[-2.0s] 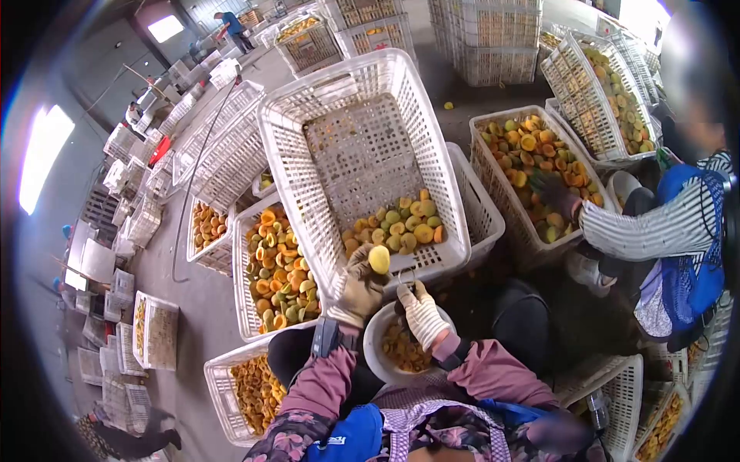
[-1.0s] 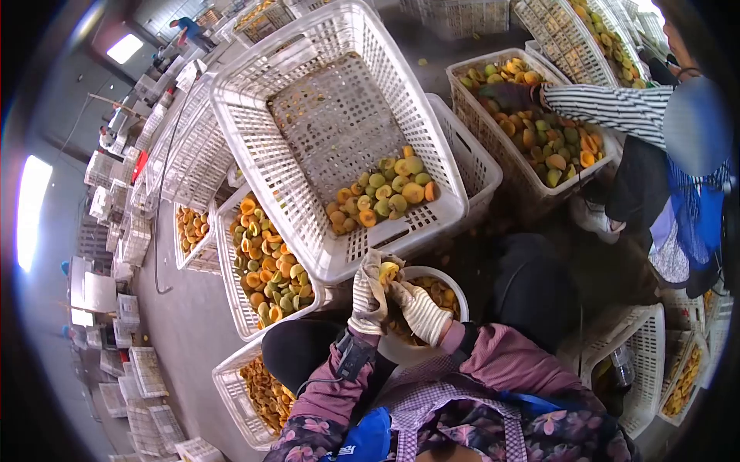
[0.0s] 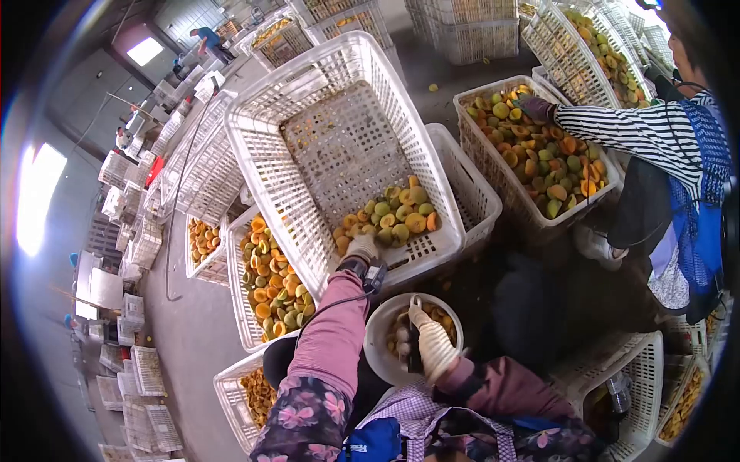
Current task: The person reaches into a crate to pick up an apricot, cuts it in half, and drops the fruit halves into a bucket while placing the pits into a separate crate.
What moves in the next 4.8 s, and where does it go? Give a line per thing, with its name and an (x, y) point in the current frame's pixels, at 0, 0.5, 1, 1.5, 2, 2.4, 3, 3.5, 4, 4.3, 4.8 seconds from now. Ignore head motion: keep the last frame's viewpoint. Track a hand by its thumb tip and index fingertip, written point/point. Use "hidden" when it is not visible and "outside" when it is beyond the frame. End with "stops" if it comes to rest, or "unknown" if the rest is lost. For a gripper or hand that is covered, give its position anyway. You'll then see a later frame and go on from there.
metal pitting tool with black handle: (414, 335) (400, 308) (383, 338) (394, 354) (513, 295) (494, 291) (444, 310) (422, 328) (423, 322) (429, 323) (430, 320)
orange apricot half: hidden (397, 304) (389, 327) (438, 321) (438, 321) (430, 317) (421, 313) hidden hidden hidden (327, 389)
left hand: (373, 240)/(369, 232) (379, 291)/(396, 286) (382, 296)/(393, 316) (304, 272)/(318, 268) (418, 322)/(416, 316) (410, 296)/(414, 289) (391, 299)/(395, 301) (389, 300)/(394, 295) (401, 312)/(401, 305) (406, 329)/(406, 320) (370, 330)/(375, 321)
right hand: (416, 307)/(405, 321) (398, 306)/(397, 294) (382, 330)/(379, 341) (391, 338)/(387, 360) (530, 263)/(510, 276) (504, 272)/(488, 290) (445, 296)/(439, 308) (418, 319)/(416, 323) (417, 314)/(416, 323) (424, 315)/(421, 325) (424, 315)/(421, 322)

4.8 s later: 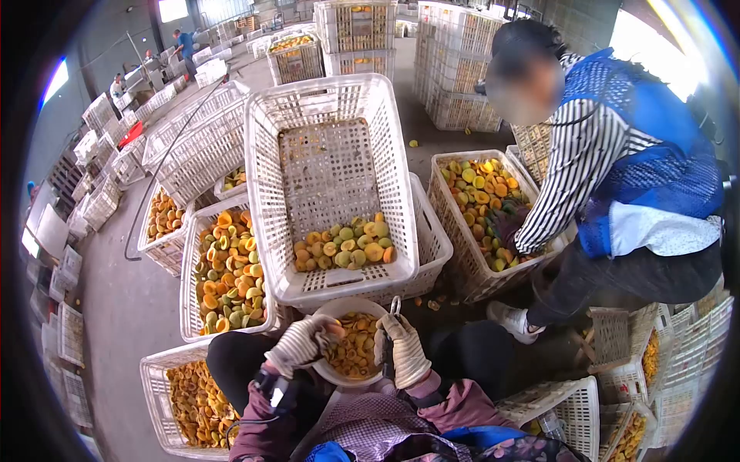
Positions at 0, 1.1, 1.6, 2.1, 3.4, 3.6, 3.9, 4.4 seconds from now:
metal pitting tool with black handle: (391, 323) (359, 341) (368, 319) (358, 322) (358, 327) (354, 334) (344, 338) (352, 356)
yellow-green apricot half: hidden hidden hidden hidden (349, 310) (354, 317) (311, 282) hidden
left hand: (327, 331)/(333, 324) (239, 276)/(232, 264) (356, 268)/(358, 252) (357, 268)/(355, 255) (330, 302)/(342, 299) (344, 301)/(357, 309) (299, 269)/(314, 280) (228, 261)/(241, 249)
right hand: (387, 317)/(381, 326) (353, 347)/(360, 334) (358, 324)/(362, 318) (347, 328)/(357, 317) (347, 330)/(341, 326) (353, 334)/(342, 339) (348, 332)/(347, 350) (345, 338)/(340, 344)

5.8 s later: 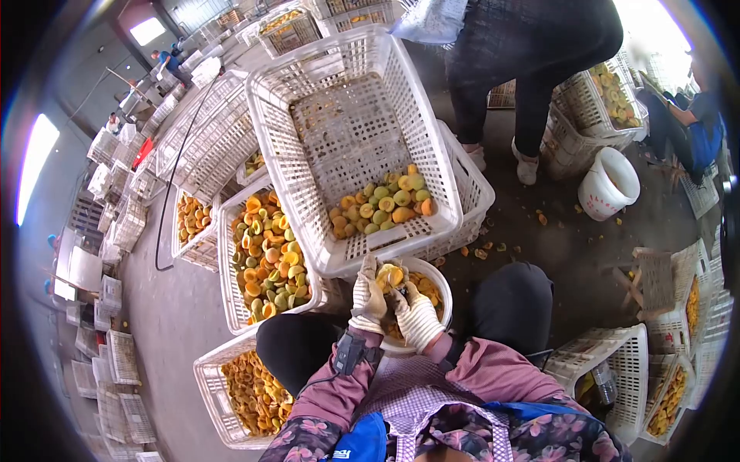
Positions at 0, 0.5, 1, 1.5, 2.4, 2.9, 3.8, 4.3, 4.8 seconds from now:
metal pitting tool with black handle: (400, 290) (396, 292) (393, 305) (392, 309) (405, 294) (399, 296) (396, 323) (421, 283) (440, 262)
yellow-green apricot half: (390, 276) (384, 280) (394, 281) (397, 291) hidden hidden hidden hidden hidden
orange apricot half with dark pit: hidden hidden hidden hidden hidden hidden hidden (415, 209) (407, 258)
left hand: (368, 261)/(391, 267) (359, 258)/(374, 268) (376, 263)/(388, 266) (388, 268)/(398, 276) (405, 230)/(399, 224) (376, 259)/(397, 270) (307, 237)/(309, 219) (417, 223)/(416, 213) (402, 271)/(404, 268)
right hand: (392, 293)/(395, 283) (385, 298)/(386, 288) (390, 304)/(380, 302) (385, 315)/(380, 308) (403, 288)/(395, 300) (393, 300)/(389, 296) (397, 306)/(389, 326) (420, 278)/(412, 288) (424, 267)/(422, 262)

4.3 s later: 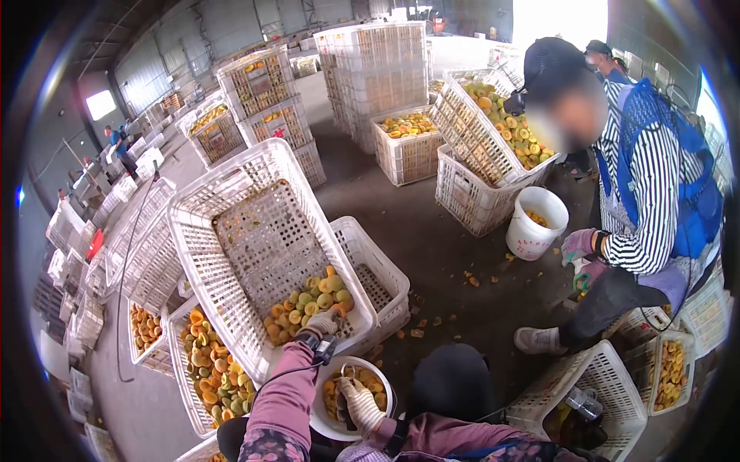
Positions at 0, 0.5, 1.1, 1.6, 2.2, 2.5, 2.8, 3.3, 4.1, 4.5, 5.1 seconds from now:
metal pitting tool with black handle: (345, 383) (351, 367) (323, 389) (325, 399) (323, 396) (322, 394) (358, 376) (357, 376) (346, 397) (325, 405) hidden
orange apricot half with dark pit: (338, 310) (323, 367) (302, 392) (310, 391) hidden hidden hidden hidden (331, 387) (316, 392) hidden
left hand: (342, 323)/(340, 312) (321, 378)/(322, 376) (300, 380)/(312, 383) (289, 379)/(307, 379) (302, 381)/(312, 376) (289, 377)/(303, 376) (308, 380)/(313, 378) (362, 411)/(360, 411) (316, 379)/(331, 377) (318, 384)/(327, 378) (292, 335)/(281, 324)
right hand: (342, 379)/(338, 389) (335, 375)/(335, 369) (319, 400)/(323, 391) (322, 406)/(330, 394) (326, 422)/(337, 411) (323, 398)/(326, 404) (355, 370)/(352, 383) (352, 373)/(352, 383) (336, 408)/(340, 397) (325, 420)/(326, 423) (344, 405)/(345, 404)

